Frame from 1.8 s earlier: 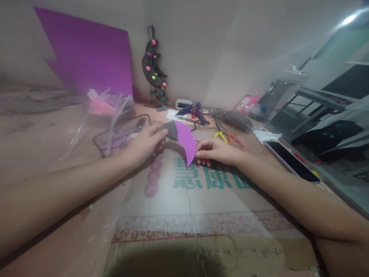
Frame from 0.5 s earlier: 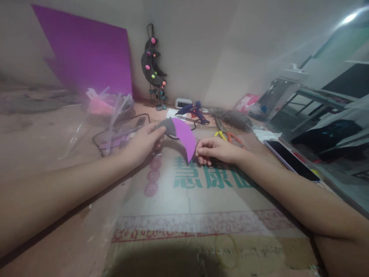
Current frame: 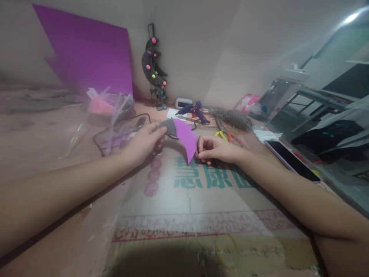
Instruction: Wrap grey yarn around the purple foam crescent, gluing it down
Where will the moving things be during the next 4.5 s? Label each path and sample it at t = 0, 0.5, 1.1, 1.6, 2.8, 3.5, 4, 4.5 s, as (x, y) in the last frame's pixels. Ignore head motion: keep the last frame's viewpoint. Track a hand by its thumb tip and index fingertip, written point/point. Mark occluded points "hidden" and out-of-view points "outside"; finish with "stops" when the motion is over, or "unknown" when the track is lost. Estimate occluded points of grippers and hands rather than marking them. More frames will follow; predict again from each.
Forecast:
purple foam crescent partly wrapped in grey yarn: (181, 130) (182, 131) (182, 132) (182, 133) (183, 139) (185, 141) (184, 132) (180, 127)
left hand: (167, 129)/(162, 137) (167, 131)/(162, 138) (168, 131)/(163, 138) (168, 132)/(163, 138) (174, 138)/(175, 129) (173, 135)/(168, 144) (172, 133)/(169, 139) (168, 130)/(165, 135)
right hand: (198, 157)/(202, 152) (197, 150)/(199, 156) (197, 153)/(200, 157) (199, 154)/(198, 154) (196, 152)/(197, 150) (202, 142)/(198, 134) (203, 133)/(201, 136) (201, 177)/(190, 169)

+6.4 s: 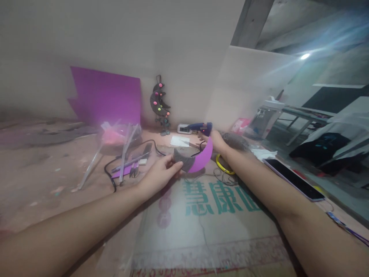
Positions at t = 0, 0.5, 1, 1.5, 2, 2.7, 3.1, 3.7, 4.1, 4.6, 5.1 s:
purple foam crescent partly wrapped in grey yarn: (195, 163) (187, 158) (184, 153) stops
blue hot glue gun: (200, 129) (231, 151) (218, 173) (215, 171) stops
left hand: (184, 164)/(180, 168) (178, 158)/(172, 166) (179, 161)/(177, 168) (177, 158)/(173, 168) stops
right hand: (200, 132)/(200, 132) (220, 156)/(218, 154) (209, 179)/(215, 179) (210, 174)/(217, 176) (209, 177)/(215, 177) (209, 176)/(218, 178) (209, 176)/(218, 178) (209, 176)/(217, 177) (209, 175)/(218, 177) (210, 175)/(217, 176) (210, 175)/(212, 173)

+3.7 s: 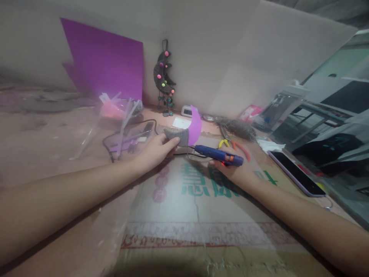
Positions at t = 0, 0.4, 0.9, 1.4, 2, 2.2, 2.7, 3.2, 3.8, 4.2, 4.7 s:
right hand: (210, 160)/(218, 162) (210, 159)/(219, 162) (211, 159)/(218, 161) (211, 159)/(213, 157) (212, 159)/(213, 154) (212, 160)/(214, 156) (212, 160)/(215, 158) (211, 161)/(215, 159) (211, 161)/(216, 160) (212, 159)/(215, 156) (211, 159)/(214, 156)

